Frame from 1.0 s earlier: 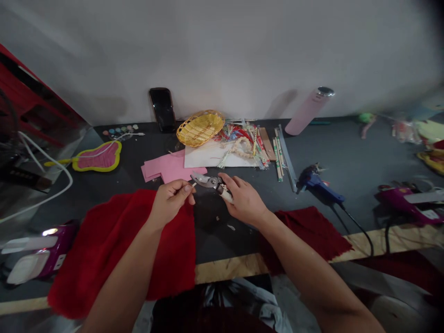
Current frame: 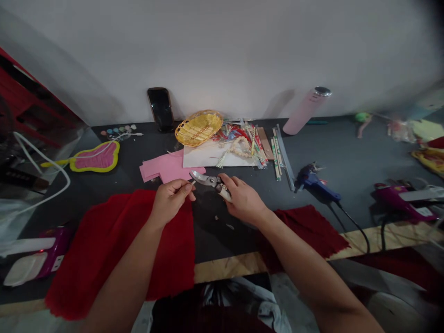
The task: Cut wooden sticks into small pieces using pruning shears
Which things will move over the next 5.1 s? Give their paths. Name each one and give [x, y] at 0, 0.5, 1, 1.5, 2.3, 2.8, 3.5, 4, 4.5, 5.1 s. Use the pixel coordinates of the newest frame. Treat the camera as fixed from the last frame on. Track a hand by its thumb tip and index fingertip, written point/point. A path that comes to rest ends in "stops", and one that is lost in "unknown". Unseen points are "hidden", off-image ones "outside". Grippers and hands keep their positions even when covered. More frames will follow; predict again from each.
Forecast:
thin wooden stick: [192, 183] [193, 193] [193, 182] [192, 188] [193, 189] [193, 182] [192, 188] [193, 185] [195, 189] [199, 189]
left hand: [192, 186]/[194, 190] [194, 192]/[194, 201] [193, 185]/[194, 187] [194, 189]/[196, 195] [196, 190]/[196, 197] [194, 184]/[195, 188] [195, 189]/[194, 195] [193, 186]/[195, 191] [196, 189]/[197, 197] [198, 190]/[199, 197]

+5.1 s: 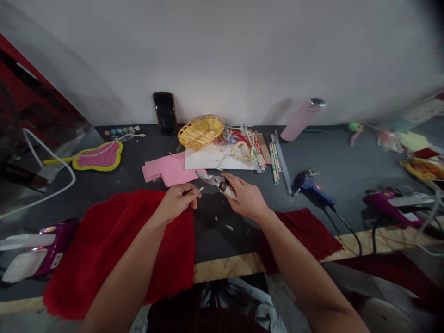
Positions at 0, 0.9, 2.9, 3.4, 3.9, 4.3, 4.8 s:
pruning shears with red and white handles: [221, 183] [244, 171] [250, 177] stops
thin wooden stick: [201, 190] [201, 187] [236, 188] [265, 168] [212, 170] [200, 194] [157, 227]
left hand: [200, 190]/[200, 198] [199, 189]/[198, 191] [232, 189]/[232, 189] [263, 166]/[259, 173] [217, 173]/[212, 174] [201, 200]/[201, 197] [160, 237]/[163, 226]
right hand: [227, 193]/[224, 175] [243, 181]/[249, 166] [312, 151]/[315, 144] unknown

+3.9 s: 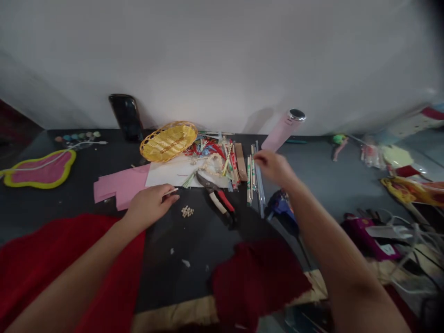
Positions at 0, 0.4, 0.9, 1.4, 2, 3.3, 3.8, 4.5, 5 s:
pruning shears with red and white handles: [216, 195] [216, 195] [216, 195] [215, 197] [222, 182] [178, 205] [176, 208] [177, 214] [178, 213]
thin wooden stick: [173, 191] [149, 225] [77, 279] [123, 270] [145, 209] [134, 210] [134, 214] [139, 219] [137, 224]
left hand: [177, 195]/[174, 194] [147, 234]/[152, 227] [73, 296]/[90, 272] [114, 285]/[134, 262] [140, 220]/[153, 204] [135, 217]/[142, 214] [136, 219]/[144, 217] [137, 221]/[145, 221] [135, 225]/[144, 230]
right hand: [259, 160]/[252, 158] [193, 207]/[187, 206] [189, 210]/[186, 203] [219, 224]/[217, 212] [204, 206]/[209, 201] [189, 227]/[174, 209] [185, 230]/[173, 213] [184, 232]/[176, 206] [188, 230]/[178, 201]

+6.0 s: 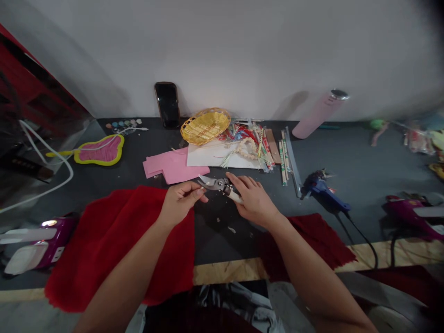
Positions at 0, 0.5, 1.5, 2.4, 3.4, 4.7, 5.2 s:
pruning shears with red and white handles: [225, 188] [225, 188] [224, 189] [223, 191] [256, 170] [249, 172] [249, 172]
thin wooden stick: [201, 189] [200, 185] [199, 186] [198, 194] [204, 186] [195, 179] [197, 179]
left hand: [203, 190]/[205, 194] [201, 187]/[204, 190] [201, 188]/[201, 191] [201, 193]/[200, 201] [205, 188]/[206, 192] [197, 181]/[198, 185] [198, 182]/[200, 186]
right hand: [236, 197]/[228, 175] [236, 199]/[227, 175] [235, 200]/[225, 176] [235, 201]/[222, 177] [249, 180]/[258, 165] [250, 137]/[255, 136] [246, 140]/[254, 140]

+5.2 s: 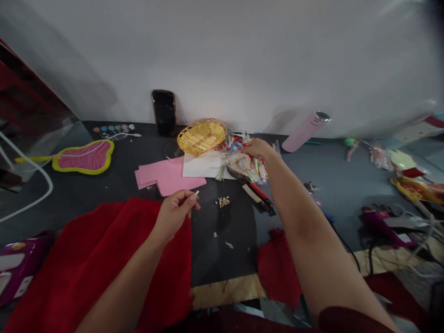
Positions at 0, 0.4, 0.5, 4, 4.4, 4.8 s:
pruning shears with red and white handles: [250, 188] [250, 188] [250, 188] [250, 188] [248, 184] [267, 185]

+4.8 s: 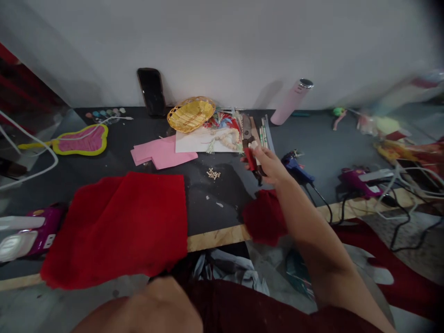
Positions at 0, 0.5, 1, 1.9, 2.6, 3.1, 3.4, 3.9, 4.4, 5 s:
pruning shears with red and white handles: [251, 151] [247, 150] [220, 165] [212, 171] [214, 176] stops
thin wooden stick: hidden [186, 161] [186, 159] [188, 165] [192, 169] stops
right hand: [250, 150]/[248, 153] [244, 161]/[243, 157] [228, 177]/[218, 163] [223, 181]/[213, 170] [219, 180]/[214, 158] stops

